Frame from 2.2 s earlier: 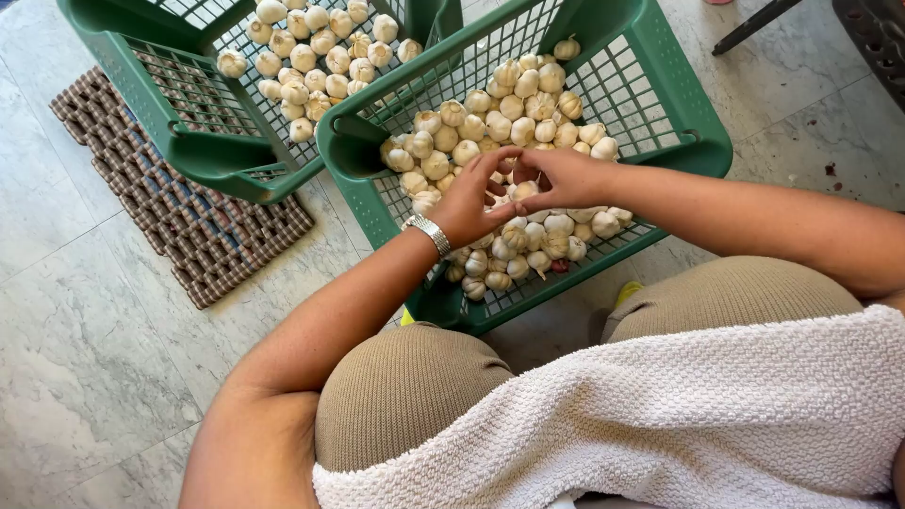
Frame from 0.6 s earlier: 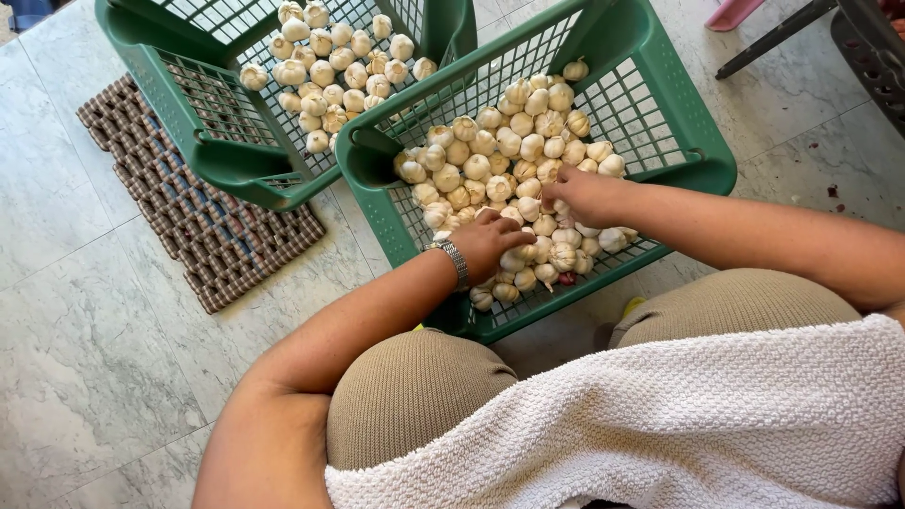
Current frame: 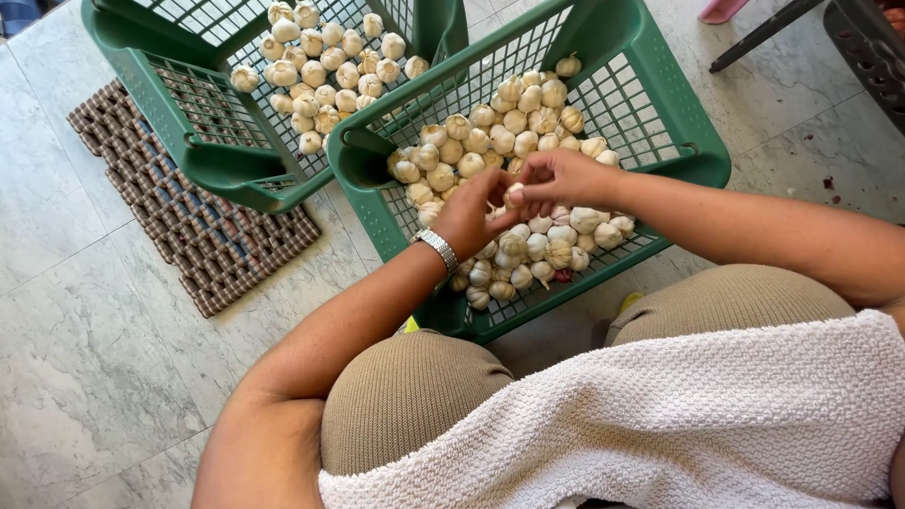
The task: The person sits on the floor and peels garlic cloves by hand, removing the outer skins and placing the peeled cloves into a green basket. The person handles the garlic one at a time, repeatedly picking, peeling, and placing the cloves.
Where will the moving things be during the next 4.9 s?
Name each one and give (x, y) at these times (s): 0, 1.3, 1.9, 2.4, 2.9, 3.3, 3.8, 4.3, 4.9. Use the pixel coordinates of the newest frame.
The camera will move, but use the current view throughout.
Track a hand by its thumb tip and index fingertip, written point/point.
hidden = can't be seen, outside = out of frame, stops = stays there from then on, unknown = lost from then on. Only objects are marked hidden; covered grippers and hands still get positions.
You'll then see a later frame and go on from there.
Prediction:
garlic bulb: hidden (527, 252) (521, 227) (500, 184) (332, 76) hidden hidden hidden hidden
garlic bulb: hidden hidden hidden hidden (522, 207) (524, 206) (498, 207) (469, 154) hidden
left hand: (523, 217)/(510, 194) (499, 275)/(515, 234) (499, 221)/(509, 197) (503, 189)/(494, 161) (355, 76)/(324, 49) (487, 186)/(508, 158) (510, 225)/(504, 188) (491, 151)/(480, 147) (414, 119)/(386, 55)
right hand: (515, 196)/(523, 197) (552, 269)/(515, 243) (533, 240)/(520, 218) (510, 200)/(500, 176) (519, 208)/(503, 189) (522, 214)/(509, 198) (523, 223)/(506, 201) (519, 218)/(527, 225) (526, 224)/(506, 210)

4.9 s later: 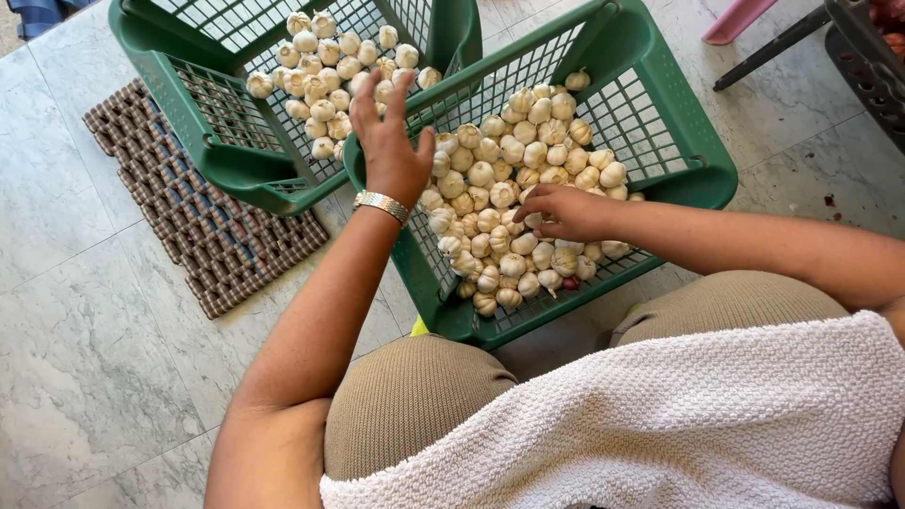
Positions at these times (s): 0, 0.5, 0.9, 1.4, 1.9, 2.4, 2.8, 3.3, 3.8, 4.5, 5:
garlic bulb: hidden hidden (546, 211) (515, 194) (511, 191) (349, 78) hidden hidden hidden hidden hidden
garlic bulb: hidden hidden hidden hidden hidden hidden hidden (524, 223) (515, 194) hidden hidden
left hand: (427, 131)/(403, 69) (516, 267)/(535, 227) (518, 256)/(537, 221) (510, 195)/(506, 186) (515, 195)/(514, 179) (374, 85)/(333, 62) (505, 195)/(518, 183) (512, 262)/(523, 227) (529, 219)/(517, 184) (420, 121)/(405, 88) (498, 242)/(522, 231)
right hand: (535, 237)/(516, 222) (558, 243)/(529, 217) (537, 223)/(532, 205) (526, 190)/(511, 176) (525, 177)/(514, 171) (540, 262)/(513, 239) (551, 270)/(530, 247) (552, 265)/(513, 220) (528, 181)/(523, 189) (542, 240)/(526, 225) (548, 247)/(529, 233)

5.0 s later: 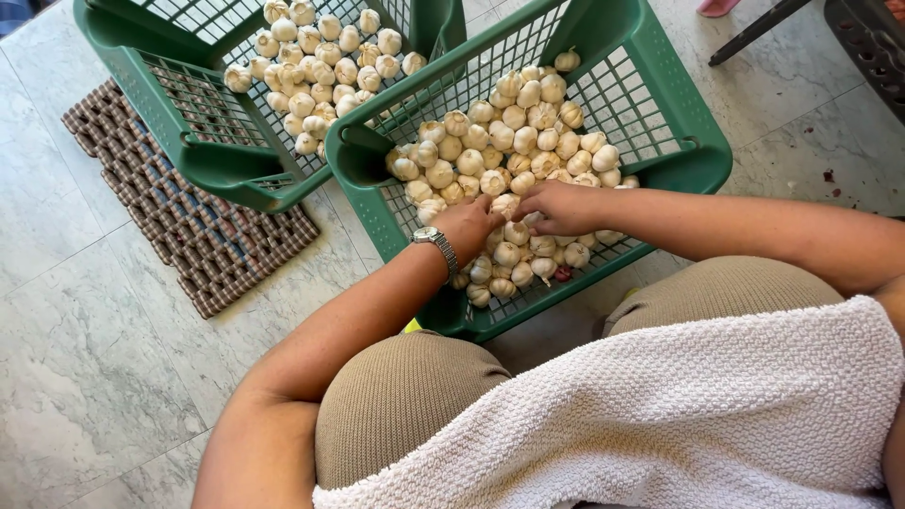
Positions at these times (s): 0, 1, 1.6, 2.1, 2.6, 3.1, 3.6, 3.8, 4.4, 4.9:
garlic bulb: (505, 206) (367, 71) hidden hidden hidden hidden hidden hidden hidden hidden
garlic bulb: hidden hidden hidden (500, 196) (454, 153) (295, 71) hidden hidden hidden hidden
garlic bulb: hidden hidden hidden hidden hidden hidden hidden (522, 201) (505, 195) (371, 89)
left hand: (483, 232)/(507, 219) (381, 76)/(359, 59) (489, 189)/(499, 175) (505, 219)/(503, 177) (472, 168)/(463, 141) (371, 101)/(317, 42) (473, 182)/(484, 160) (490, 201)/(502, 178) (510, 209)/(504, 181) (390, 94)/(362, 77)
right hand: (534, 235)/(515, 221) (509, 199)/(502, 197) (551, 231)/(528, 214) (502, 188)/(505, 196) (516, 164)/(522, 184) (532, 204)/(519, 191) (553, 222)/(529, 194) (525, 211)/(517, 191) (506, 183)/(506, 212) (540, 194)/(528, 173)

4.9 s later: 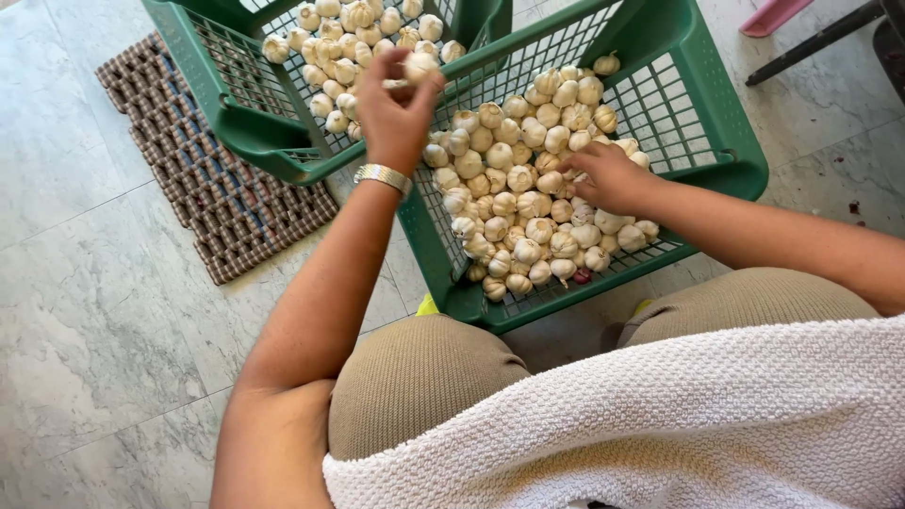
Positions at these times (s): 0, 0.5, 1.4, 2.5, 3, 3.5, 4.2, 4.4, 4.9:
garlic bulb: hidden hidden (557, 179) (399, 59) hidden hidden hidden hidden hidden
garlic bulb: hidden hidden hidden hidden hidden (585, 224) (545, 201) (533, 172) (467, 92)
left hand: (439, 73)/(413, 53) (418, 87)/(402, 42) (537, 197)/(548, 173) (407, 64)/(388, 51) (459, 113)/(454, 79) (511, 269)/(547, 237) (543, 190)/(537, 178) (546, 182)/(517, 142) (479, 100)/(459, 85)
right hand: (571, 192)/(561, 170) (597, 194)/(574, 177) (562, 194)/(568, 187) (549, 156)/(559, 167) (565, 190)/(566, 175) (594, 248)/(571, 223) (551, 220)/(539, 194) (540, 190)/(534, 173) (546, 180)/(528, 162)

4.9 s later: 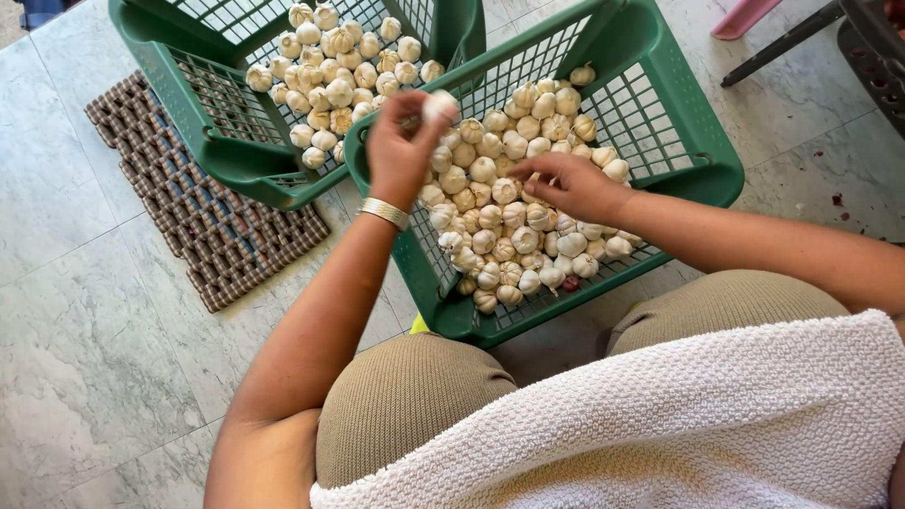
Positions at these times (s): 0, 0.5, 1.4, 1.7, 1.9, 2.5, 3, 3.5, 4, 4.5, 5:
garlic bulb: hidden hidden (504, 179) (354, 71) hidden hidden hidden hidden hidden hidden hidden
garlic bulb: hidden hidden hidden hidden hidden hidden hidden (499, 216) (415, 125) (332, 92) hidden
garlic bulb: hidden hidden hidden hidden hidden hidden hidden hidden (553, 229) (548, 222) (528, 190)
left hand: (452, 115)/(432, 100) (482, 161)/(488, 141) (511, 202)/(497, 163) (380, 77)/(342, 61) (377, 103)/(341, 71) (508, 261)/(536, 235) (478, 262)/(484, 247) (511, 227)/(499, 213) (448, 113)/(440, 127) (375, 76)/(304, 54) (511, 212)/(522, 169)
right hand: (524, 188)/(506, 172) (556, 239)/(519, 218) (531, 179)/(532, 194) (539, 218)/(528, 197) (545, 235)/(520, 211) (574, 251)/(528, 214) (584, 252)/(565, 223) (579, 252)/(559, 228) (557, 247)/(543, 222) (539, 223)/(531, 204) (530, 189)/(521, 176)

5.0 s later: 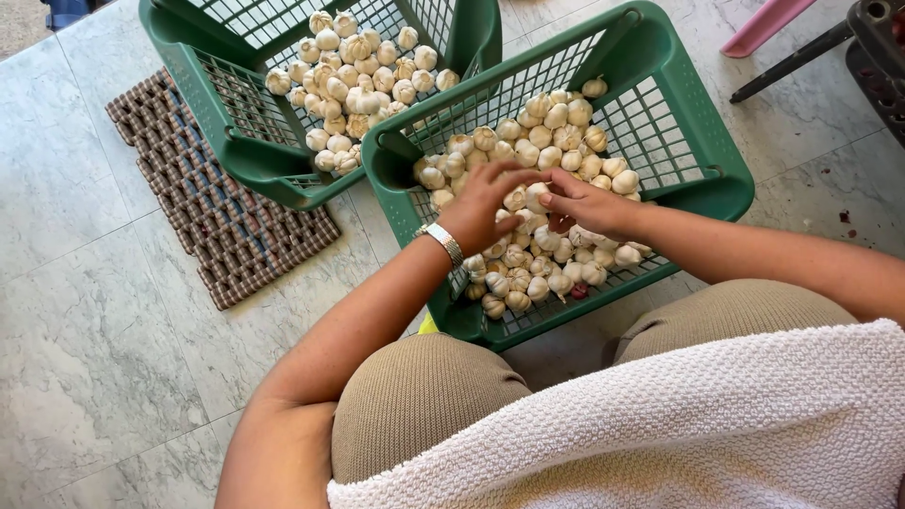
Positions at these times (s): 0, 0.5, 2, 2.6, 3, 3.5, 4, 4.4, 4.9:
garlic bulb: (537, 197) (518, 181) hidden hidden hidden hidden hidden hidden hidden
garlic bulb: hidden hidden (541, 223) (541, 208) (532, 184) hidden hidden hidden hidden
garlic bulb: hidden hidden hidden hidden hidden (541, 244) (531, 227) (531, 210) (492, 150)
left hand: (520, 217)/(532, 175) (525, 209)/(522, 170) (501, 247)/(503, 245) (528, 243)/(524, 199) (538, 207)/(537, 166) (377, 88)/(319, 45) (525, 244)/(542, 206) (538, 228)/(537, 190) (520, 171)/(494, 149)
right hand: (539, 195)/(530, 183) (545, 172)/(531, 186) (547, 241)/(539, 217) (545, 212)/(540, 199) (551, 175)/(540, 179) (552, 257)/(523, 230) (538, 223)/(539, 221) (538, 192)/(539, 208) (537, 219)/(524, 207)

